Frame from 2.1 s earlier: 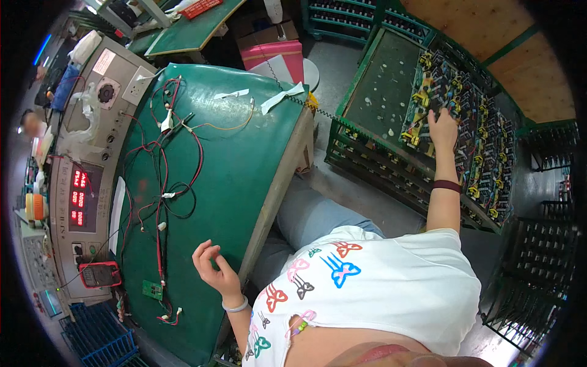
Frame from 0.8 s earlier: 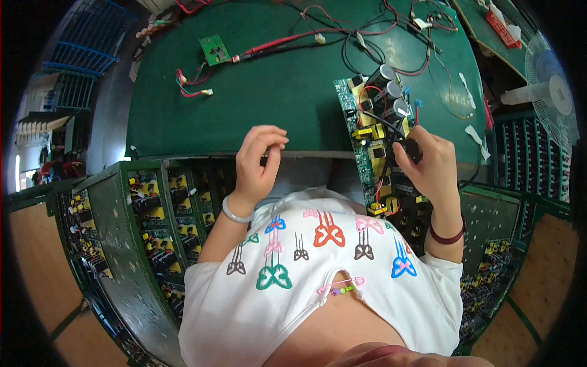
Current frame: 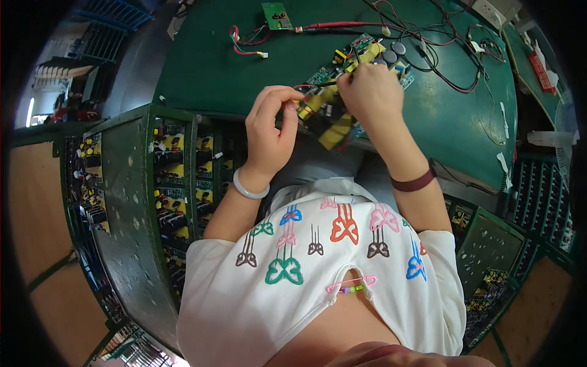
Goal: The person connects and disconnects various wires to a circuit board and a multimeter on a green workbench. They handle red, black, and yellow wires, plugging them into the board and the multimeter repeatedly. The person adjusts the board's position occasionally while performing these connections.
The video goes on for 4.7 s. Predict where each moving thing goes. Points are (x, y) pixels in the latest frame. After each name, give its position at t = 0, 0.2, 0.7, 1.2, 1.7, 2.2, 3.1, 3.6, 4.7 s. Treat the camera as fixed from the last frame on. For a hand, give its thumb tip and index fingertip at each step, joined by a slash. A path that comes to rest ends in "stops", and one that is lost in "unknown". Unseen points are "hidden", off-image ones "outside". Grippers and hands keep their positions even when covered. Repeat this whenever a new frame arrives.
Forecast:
large green and yellow circuit board: (349, 92) (348, 87) (342, 83) (319, 74) (290, 77) (297, 88) (279, 87) (268, 81) (270, 76)
large green and yellow circuit board: (505, 295) (505, 295) (505, 295) (488, 288) (485, 292) (533, 263) (412, 102) (387, 95) (384, 95)
left hand: (289, 102)/(297, 95) (327, 111)/(326, 88) (338, 83)/(327, 67) (297, 78)/(298, 62) (261, 81)/(270, 67) (274, 92)/(280, 77) (258, 83)/(262, 71) (247, 81)/(249, 68) (381, 75)/(378, 71)
right hand: (349, 74)/(361, 83) (362, 57)/(368, 72) (511, 259)/(507, 261) (474, 289)/(492, 288) (480, 293)/(492, 292) (529, 267)/(539, 269) (380, 104)/(415, 92) (349, 94)/(383, 81) (409, 99)/(411, 88)

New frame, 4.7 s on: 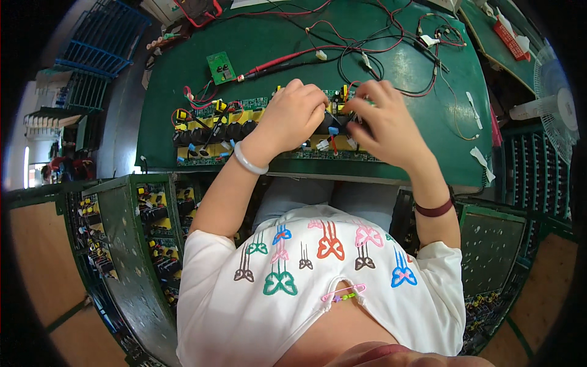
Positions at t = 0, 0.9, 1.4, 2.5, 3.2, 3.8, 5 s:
red and black test lead with white connector: (321, 55) (321, 55) (318, 55) (378, 42) (380, 44) (384, 53) (399, 46)
left hand: (322, 107)/(320, 102) (282, 53)/(265, 59) (314, 47)/(299, 33) (367, 30)/(370, 34) (373, 33)/(373, 36) (377, 43)/(378, 46) (255, 62)/(261, 57)
right hand: (353, 125)/(354, 112) (403, 58)/(392, 71) (409, 52)/(384, 41) (384, 60)/(381, 54) (383, 62)/(381, 61) (384, 65)/(379, 65) (399, 56)/(388, 61)

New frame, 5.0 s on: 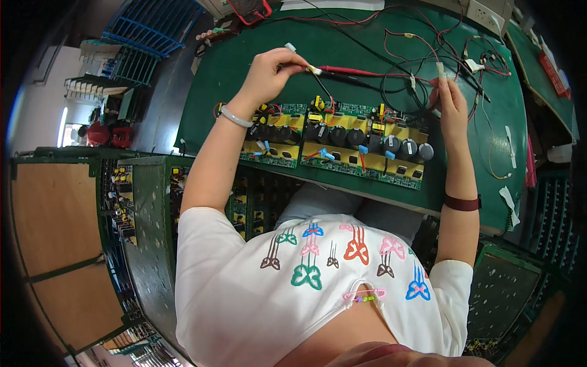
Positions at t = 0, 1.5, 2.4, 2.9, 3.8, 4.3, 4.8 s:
gray test probe with yellow wire: (479, 89) hidden (464, 77) (482, 140) (446, 180) (432, 193) (424, 202)
left hand: (298, 68)/(304, 64) (361, 119)/(369, 110) (331, 176)/(339, 170) (425, 229)/(451, 163) (364, 191)/(374, 186) (375, 192)/(380, 186) (376, 193)/(379, 188)
right hand: (441, 79)/(430, 83) (458, 81)/(453, 78) (469, 82)/(470, 67) (476, 149)/(480, 159) (425, 179)/(440, 172) (408, 186)/(424, 184) (403, 185)/(418, 192)

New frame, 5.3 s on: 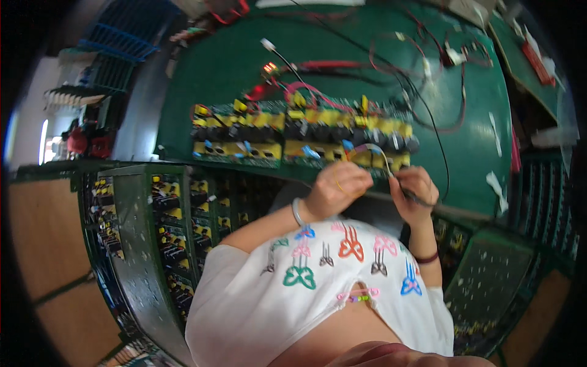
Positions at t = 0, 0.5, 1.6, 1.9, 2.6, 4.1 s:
gray test probe with yellow wire: (408, 194) (417, 193) (424, 194) (441, 194) (439, 108) (428, 102)
right hand: (391, 177)/(405, 184) (398, 178)/(411, 185) (409, 176)/(418, 185) (424, 173)/(432, 181) (419, 113)/(427, 111) (410, 106)/(419, 102)

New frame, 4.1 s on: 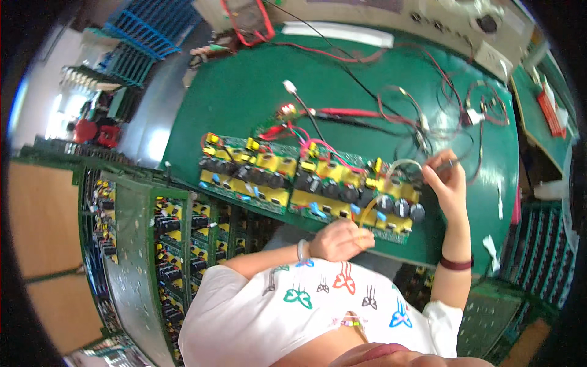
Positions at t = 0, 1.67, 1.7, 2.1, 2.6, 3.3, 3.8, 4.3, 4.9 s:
gray test probe with yellow wire: (442, 167) (438, 160) (445, 159) (485, 139) (470, 111) hidden hidden hidden hidden
red and black test lead with white connector: (423, 122) (423, 122) (423, 122) (423, 122) (423, 122) (431, 116) (444, 114) (455, 111) (463, 107)
small green circuit board with wires: (278, 117) (278, 117) (278, 117) (278, 117) (278, 117) (278, 117) (278, 117) (269, 119) (258, 122)
left hand: (365, 245)/(370, 243) (371, 241)/(376, 238) (371, 241)/(376, 238) (408, 271)/(426, 265) (388, 276)/(406, 275) (350, 172)/(365, 161) (367, 165)/(377, 160) (334, 138)/(340, 138) (296, 153)/(298, 153)
right hand: (424, 168)/(434, 165) (424, 161)/(432, 157) (427, 159)/(436, 154) (481, 146)/(481, 142) (461, 110)/(473, 104) (424, 108)/(435, 112) (447, 101)/(441, 114) (469, 104)/(456, 95) (479, 106)/(474, 94)

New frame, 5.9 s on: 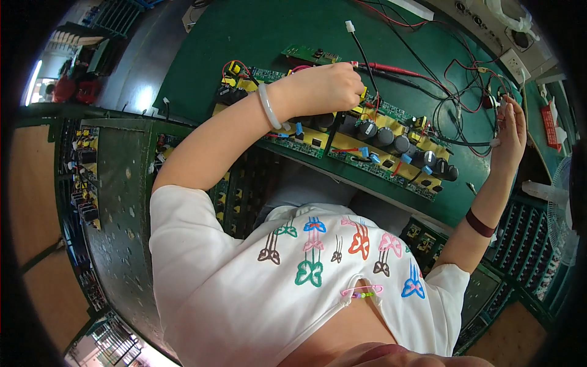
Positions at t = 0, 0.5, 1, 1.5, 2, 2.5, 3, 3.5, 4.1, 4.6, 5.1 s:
gray test probe with yellow wire: hidden hidden hidden hidden hidden hidden (487, 100) (489, 109) (515, 174) (498, 189) (411, 192)
red and black test lead with white connector: (504, 99) (526, 102) (465, 82) (440, 83) (430, 91) (423, 55) (394, 39) stops
left hand: (339, 98)/(338, 99) (342, 99)/(340, 95) (389, 44)/(388, 37) (419, 91)/(417, 76) (413, 98)/(417, 86) (409, 65)/(411, 44) (348, 126)/(362, 99) (340, 158)/(355, 144) (435, 239)/(458, 230) (362, 226)/(373, 224) (334, 172)/(342, 167)
right hand: (510, 105)/(506, 94) (536, 113)/(527, 95) (473, 79)/(462, 62) (456, 85)/(441, 71) (443, 92)/(432, 83) (453, 88)/(437, 82) (482, 95)/(488, 89) (488, 106)/(493, 94) (516, 177)/(510, 167) (505, 186)/(499, 171) (386, 187)/(392, 178)

